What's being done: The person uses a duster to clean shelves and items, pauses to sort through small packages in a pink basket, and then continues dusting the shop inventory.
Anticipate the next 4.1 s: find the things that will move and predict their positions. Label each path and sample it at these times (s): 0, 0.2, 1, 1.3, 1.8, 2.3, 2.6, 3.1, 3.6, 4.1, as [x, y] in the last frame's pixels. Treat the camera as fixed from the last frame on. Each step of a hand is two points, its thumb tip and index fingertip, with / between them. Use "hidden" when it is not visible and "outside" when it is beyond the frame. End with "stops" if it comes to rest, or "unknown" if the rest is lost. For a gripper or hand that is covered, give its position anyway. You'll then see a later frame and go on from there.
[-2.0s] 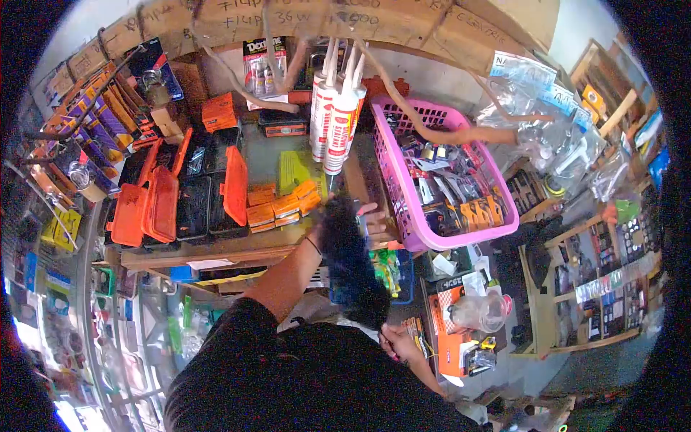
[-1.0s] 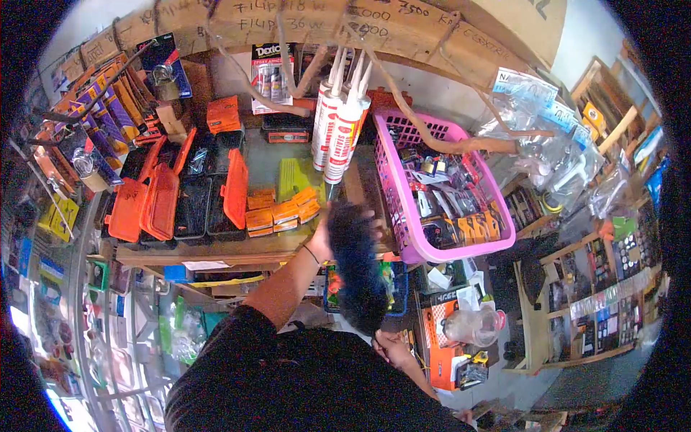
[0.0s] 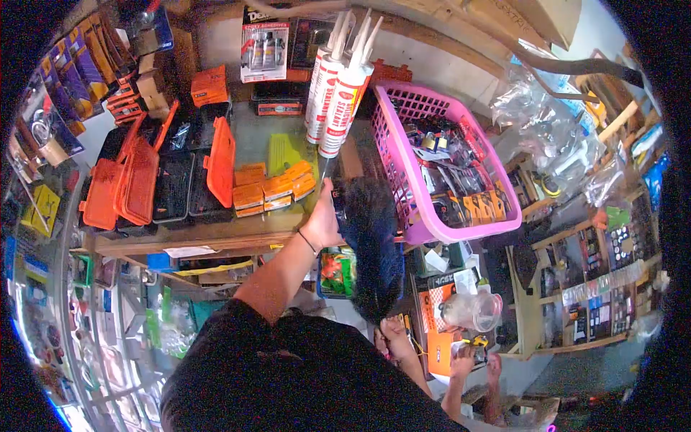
black and blue feather duster: [375, 252] [368, 256] [359, 251] [374, 245] [352, 249] [347, 255] [352, 256] [342, 257] [342, 256] [350, 254]
right hand: [382, 321]/[381, 340] [382, 323]/[379, 341] [386, 313]/[385, 329] [384, 309]/[383, 325] [378, 314]/[377, 329] [377, 318]/[377, 332] [377, 320]/[376, 335] [375, 318]/[374, 333] stops

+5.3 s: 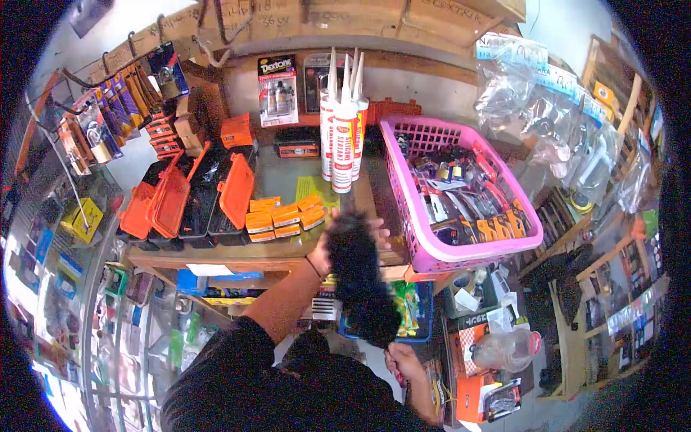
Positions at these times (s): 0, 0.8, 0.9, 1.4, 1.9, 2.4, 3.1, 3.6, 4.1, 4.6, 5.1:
black and blue feather duster: [361, 281] [359, 282] [370, 279] [366, 283] [369, 289] [372, 288] [384, 275] [386, 277] [365, 273] [335, 282] [321, 290]
left hand: [335, 205]/[381, 217] [343, 210]/[382, 225] [340, 211]/[378, 222] [334, 210]/[373, 225] [329, 206]/[372, 221] [325, 206]/[371, 220] [325, 206]/[373, 216] [324, 204]/[375, 217] [326, 204]/[373, 213] [332, 212]/[365, 212] [344, 214]/[363, 212]
right hand: [390, 343]/[390, 360] [378, 348]/[375, 364] [381, 347]/[378, 364] [377, 354]/[373, 371] [372, 355]/[367, 375] [376, 359]/[374, 375] [385, 351]/[382, 369] [385, 349]/[381, 368] [390, 342]/[391, 360] [382, 344]/[383, 352] [387, 343]/[389, 354]

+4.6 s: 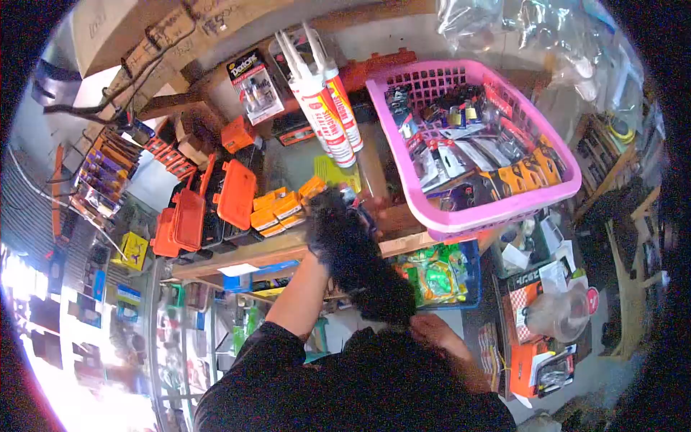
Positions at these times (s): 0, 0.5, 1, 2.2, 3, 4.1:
black and blue feather duster: [356, 261] [335, 273] [376, 241] [396, 227] [389, 230] [384, 234]
left hand: [326, 193]/[359, 187] [340, 192]/[361, 186] [344, 184]/[369, 174] [332, 174]/[368, 170] [325, 177]/[363, 167] [324, 177]/[365, 171]
right hand: [411, 321]/[414, 330] [410, 323]/[415, 334] [426, 307]/[428, 319] [427, 294]/[430, 309] [417, 301]/[421, 313] [414, 306]/[417, 314]

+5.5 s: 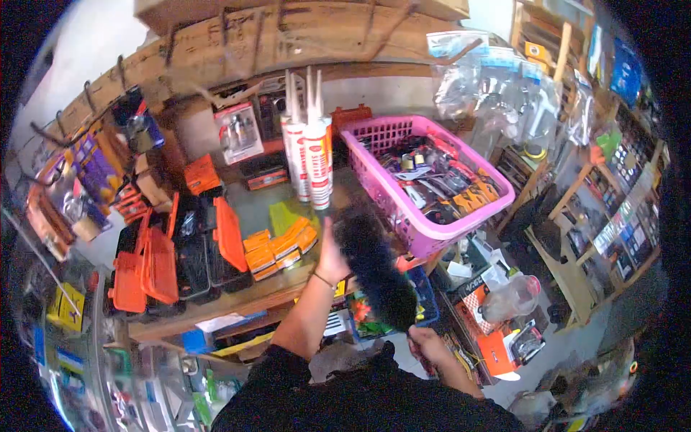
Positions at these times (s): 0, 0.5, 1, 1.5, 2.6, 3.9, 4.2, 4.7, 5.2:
black and blue feather duster: [376, 271] [369, 275] [364, 280] [368, 282] [364, 281] [367, 279] [364, 281] [366, 273] [374, 255]
small black and white package: hidden hidden [365, 236] [364, 235] [366, 236] [364, 233] [363, 236] [361, 229] [344, 241]
left hand: [329, 216]/[361, 214] [327, 217]/[364, 218] [335, 218]/[366, 217] [332, 215]/[370, 219] [329, 217]/[373, 216] [338, 218]/[369, 215] [329, 218]/[369, 216] [328, 216]/[366, 213] [315, 219]/[352, 208]
right hand: [407, 331]/[408, 349] [410, 331]/[414, 348] [410, 329]/[413, 347] [406, 334]/[413, 353] [408, 331]/[413, 346] [401, 333]/[404, 346] [407, 329]/[410, 344] [407, 327]/[412, 337] [415, 307]/[419, 318]

